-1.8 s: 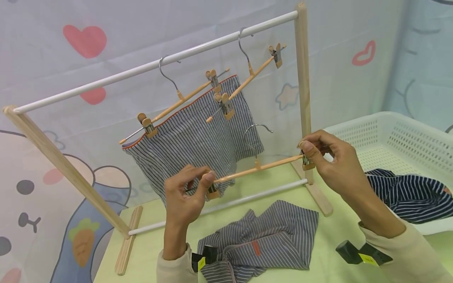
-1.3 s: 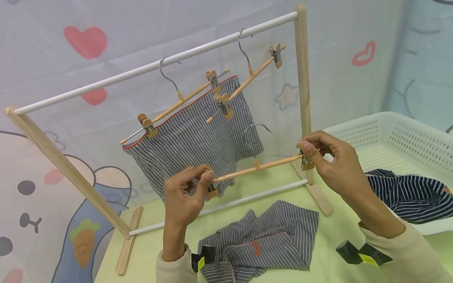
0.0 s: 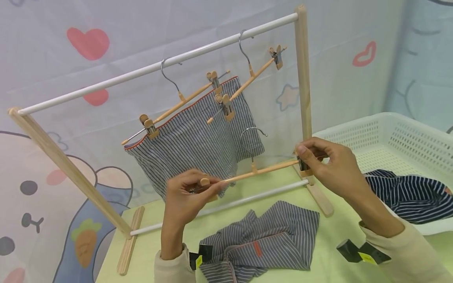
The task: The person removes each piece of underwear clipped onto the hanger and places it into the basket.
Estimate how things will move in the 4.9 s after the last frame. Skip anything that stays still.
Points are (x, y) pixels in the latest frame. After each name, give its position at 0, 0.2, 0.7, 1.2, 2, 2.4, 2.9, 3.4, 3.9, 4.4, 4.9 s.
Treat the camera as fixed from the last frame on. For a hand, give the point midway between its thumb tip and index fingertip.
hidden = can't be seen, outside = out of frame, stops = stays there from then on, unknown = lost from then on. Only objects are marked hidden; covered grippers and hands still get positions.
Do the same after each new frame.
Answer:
wooden clip hanger: (256, 172) (253, 172) (248, 172) (232, 168) (218, 162) (213, 154) (209, 143) (206, 127) (202, 113) (203, 100) (208, 90)
left hand: (228, 182) (227, 182) (223, 181) (210, 180) (199, 177) (197, 172) (196, 164) (192, 147) (188, 134) (188, 121) (194, 110)
right hand: (296, 150) (293, 151) (289, 149) (292, 144) (291, 146) (289, 148) (288, 149) stops

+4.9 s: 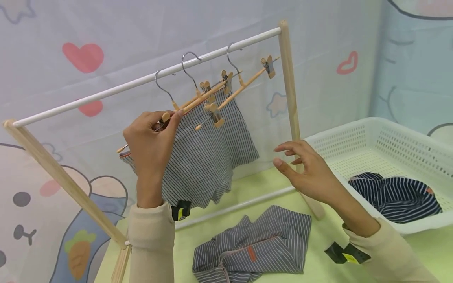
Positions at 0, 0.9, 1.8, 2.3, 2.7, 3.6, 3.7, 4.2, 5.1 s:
wooden clip hanger: (200, 99) (212, 98) stops
left hand: (187, 118) (200, 116) (184, 114) (171, 132) (181, 141) (198, 155) (199, 156) (202, 158) (200, 159)
right hand: (276, 155) (276, 157) (274, 158) (274, 157) (274, 157) (272, 160) (271, 162) (267, 169) (253, 191)

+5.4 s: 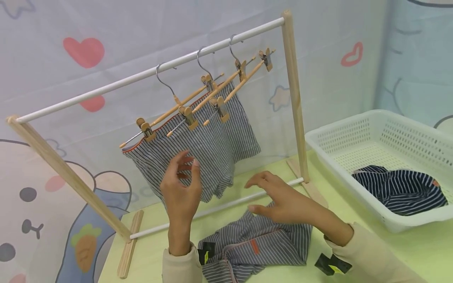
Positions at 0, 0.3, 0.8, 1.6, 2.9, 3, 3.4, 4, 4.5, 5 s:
gray striped underwear with orange label: (258, 241) (258, 241) (258, 241) (258, 241) (250, 246) (250, 246) (249, 237) (261, 202) (270, 188) (284, 181)
left hand: (202, 156) (202, 156) (202, 155) (201, 156) (197, 155) (197, 156) (196, 156) (192, 155) (186, 155) (179, 154)
right hand: (252, 194) (248, 204) (246, 224) (245, 232) (251, 240) (252, 240) (249, 224) (262, 189) (274, 175) (282, 167)

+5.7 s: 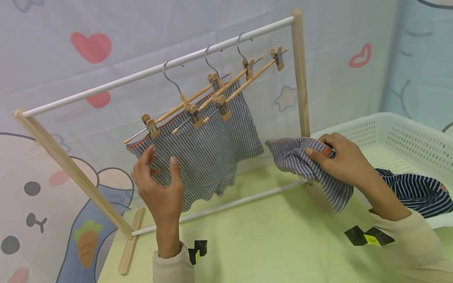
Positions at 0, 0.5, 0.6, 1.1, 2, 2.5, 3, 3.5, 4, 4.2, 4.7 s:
gray striped underwear with orange label: (315, 167) (335, 156) (339, 154) (351, 157) (381, 152) (387, 163) (386, 170) (391, 196) stops
left hand: (174, 152) (164, 153) (163, 153) (157, 154) (159, 153) (157, 154) (155, 154) (154, 143) (155, 133) (159, 130) (160, 124)
right hand: (310, 150) (330, 137) (334, 136) (350, 132) (387, 125) (378, 138) (375, 145) (367, 152) (358, 152) (354, 153) (352, 155)

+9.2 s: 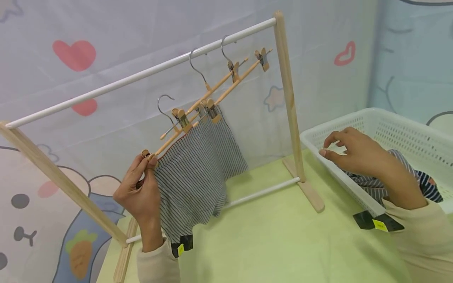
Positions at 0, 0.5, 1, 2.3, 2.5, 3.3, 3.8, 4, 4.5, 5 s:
wooden clip hanger: (178, 132) (187, 141) (195, 145) (217, 160) (219, 161) (227, 162) (232, 163) (233, 164) (237, 167) (236, 169)
gray striped underwear with orange trim: (195, 172) (203, 177) (208, 181) (211, 190) (212, 192) (219, 194) (221, 195) (222, 196) (224, 198) (225, 200)
left hand: (162, 154) (169, 161) (176, 164) (190, 171) (191, 173) (195, 173) (197, 173) stops
right hand: (321, 151) (313, 150) (304, 150) (286, 152) (284, 152) (275, 152) (273, 151) (273, 151) (276, 151) (277, 152)

